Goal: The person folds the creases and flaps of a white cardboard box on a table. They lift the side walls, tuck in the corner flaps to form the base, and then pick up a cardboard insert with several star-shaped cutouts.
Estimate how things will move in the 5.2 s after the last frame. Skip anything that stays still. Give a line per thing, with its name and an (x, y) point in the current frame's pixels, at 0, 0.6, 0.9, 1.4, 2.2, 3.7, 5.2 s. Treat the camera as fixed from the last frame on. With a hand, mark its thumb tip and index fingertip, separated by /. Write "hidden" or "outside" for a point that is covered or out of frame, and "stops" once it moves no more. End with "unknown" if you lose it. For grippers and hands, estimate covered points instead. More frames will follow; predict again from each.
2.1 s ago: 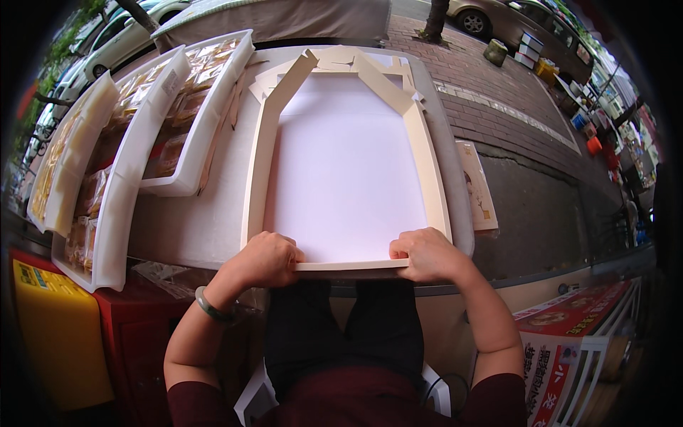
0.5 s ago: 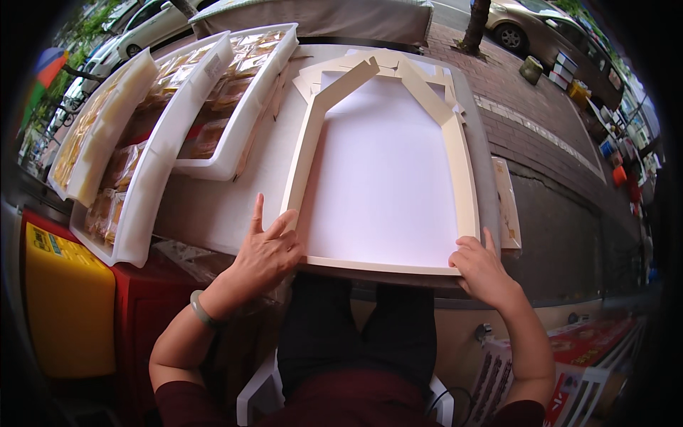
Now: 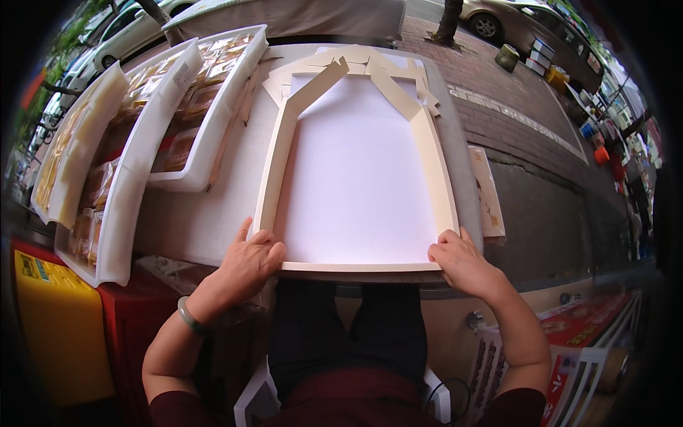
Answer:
cream and white cardboard box: (357, 173) (366, 172) (365, 174) (363, 167) (368, 174) (356, 166) (406, 204)
left hand: (275, 261)/(271, 260) (294, 246)/(285, 191) (296, 240)/(290, 197) (298, 238)/(292, 199) (268, 225)/(267, 188) (428, 272)/(433, 253) (227, 207)/(216, 196)
right hand: (443, 262)/(438, 261) (327, 296)/(320, 269) (311, 288)/(314, 277) (310, 287)/(312, 278) (386, 253)/(391, 235) (436, 231)/(441, 213) (385, 307)/(384, 308)

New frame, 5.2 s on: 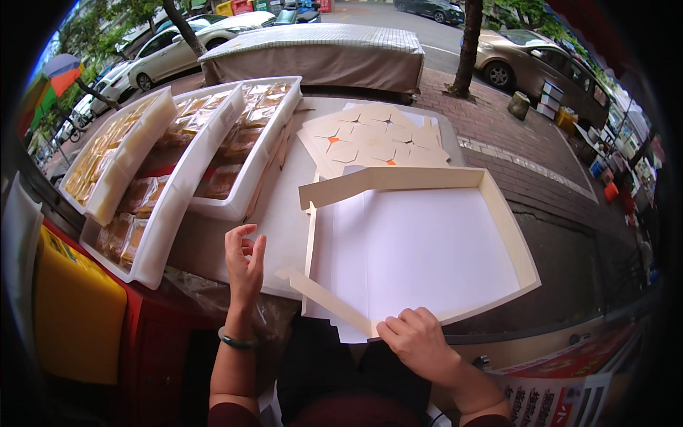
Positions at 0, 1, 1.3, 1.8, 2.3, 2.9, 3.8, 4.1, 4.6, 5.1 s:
cream and white cardboard box: (416, 246) (394, 216) (397, 217) (396, 215) stops
left hand: (264, 238)/(255, 227) (294, 272)/(316, 245) (342, 288)/(348, 281) (360, 258)/(353, 254) (362, 264)/(348, 267) (359, 269)/(360, 263) (346, 277)/(354, 268) (343, 277)/(346, 276) (343, 277)/(346, 275) (344, 271)/(351, 260)
right hand: (394, 334)/(393, 334) (463, 296)/(461, 276) (437, 307)/(436, 301) (415, 281)/(420, 280) (409, 278)/(418, 282) (410, 276)/(416, 276) (405, 288)/(404, 277) (404, 284)/(397, 273) (406, 282)/(395, 275) (413, 281)/(401, 269)

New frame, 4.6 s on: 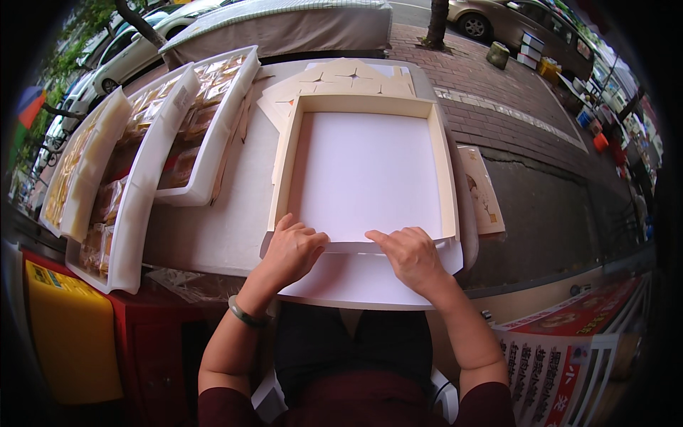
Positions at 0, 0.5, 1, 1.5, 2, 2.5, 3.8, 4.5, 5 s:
cream and white cardboard box: (366, 171) (366, 168) (367, 165) (369, 166) (366, 178) (367, 177) (367, 187) (359, 186) (358, 185)
left hand: (319, 246)/(322, 245) (317, 241)/(323, 228) (245, 247)/(262, 239) (260, 241)/(266, 231) (248, 258)/(268, 237) (263, 240)/(270, 233) (252, 269)/(270, 247) (268, 275)/(270, 250) (272, 269)/(267, 261)
right hand: (387, 244)/(374, 238) (395, 244)/(379, 232) (485, 269)/(471, 258) (470, 248)/(459, 232) (468, 253)/(456, 242) (453, 243)/(452, 245) (463, 275)/(454, 261) (457, 275)/(461, 264) (456, 273)/(458, 271)

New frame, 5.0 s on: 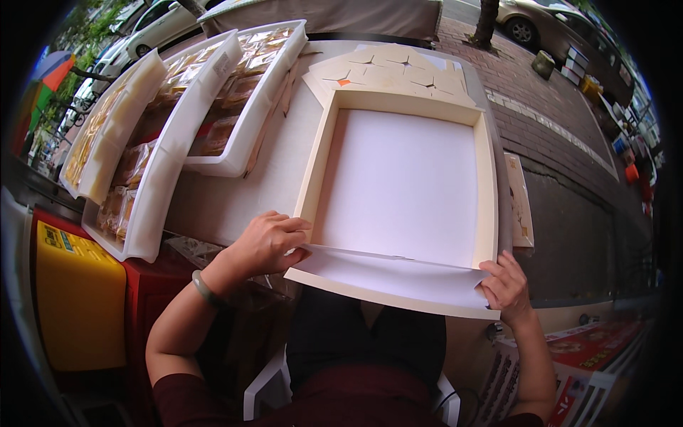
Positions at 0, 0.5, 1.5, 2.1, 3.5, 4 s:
left hand: (301, 253)/(297, 244) (301, 253)/(302, 244) (300, 251)/(305, 240) (304, 254)/(308, 245) (327, 259)/(319, 234) (329, 250)/(321, 237)
right hand: (484, 283)/(488, 282) (487, 286)/(486, 273) (481, 277)/(485, 262) (483, 276)/(486, 265) (486, 267)/(489, 258) (486, 266)/(489, 266)

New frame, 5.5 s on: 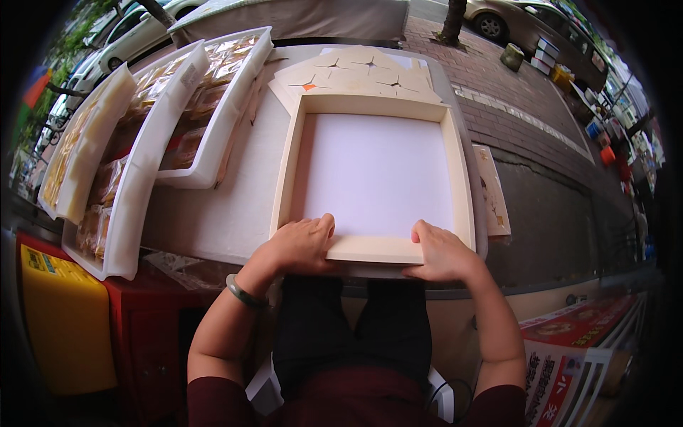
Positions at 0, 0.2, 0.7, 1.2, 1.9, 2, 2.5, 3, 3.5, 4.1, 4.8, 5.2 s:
left hand: (337, 264)/(324, 234) (328, 260)/(323, 237) (328, 257)/(325, 240) (319, 257)/(323, 246) (323, 257)/(317, 257) (324, 257)/(317, 256) (366, 267)/(350, 258) (298, 247)/(293, 246) (301, 250)/(296, 248) (300, 248)/(299, 248) (351, 256)/(342, 254) (355, 262)/(345, 256)
right hand: (406, 272)/(418, 241) (407, 273)/(416, 243) (406, 272)/(415, 246) (407, 267)/(416, 251) (409, 271)/(414, 261) (408, 271)/(413, 261) (375, 265)/(378, 258) (435, 268)/(445, 258) (435, 272)/(441, 260) (433, 272)/(441, 261) (399, 267)/(415, 253) (382, 264)/(389, 258)

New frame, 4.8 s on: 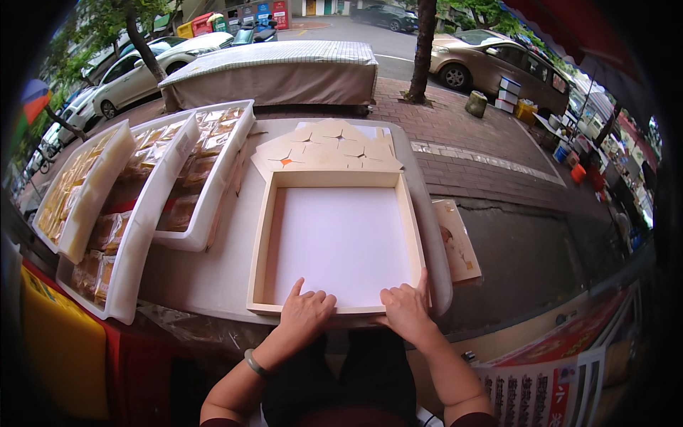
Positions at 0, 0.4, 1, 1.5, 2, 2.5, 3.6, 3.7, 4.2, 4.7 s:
cream and white cardboard box: (337, 241) (336, 240) (338, 238) (337, 239) (404, 204) (454, 210) (370, 156) (356, 161) stops
cardboard insert with star-shaped cutouts: (326, 151) (326, 151) (326, 151) (326, 151) (326, 151) (324, 164) (274, 160) (268, 174) (313, 280) (324, 300)
left hand: (329, 310)/(320, 308) (333, 314)/(323, 310) (300, 310)/(295, 285) (254, 296)/(251, 278) (296, 248)/(289, 232) (324, 223)/(309, 211) (173, 293)/(184, 273) (171, 306)/(182, 287) (203, 390)/(206, 367) (311, 387)/(310, 354)
right hand: (373, 316)/(386, 303) (357, 315)/(363, 310) (376, 313)/(387, 287) (415, 287)/(422, 267) (456, 288)/(466, 269) (465, 291)/(474, 283) (420, 189)/(426, 188) (415, 191)/(422, 192) (423, 197)/(424, 197) (435, 256)/(432, 249)

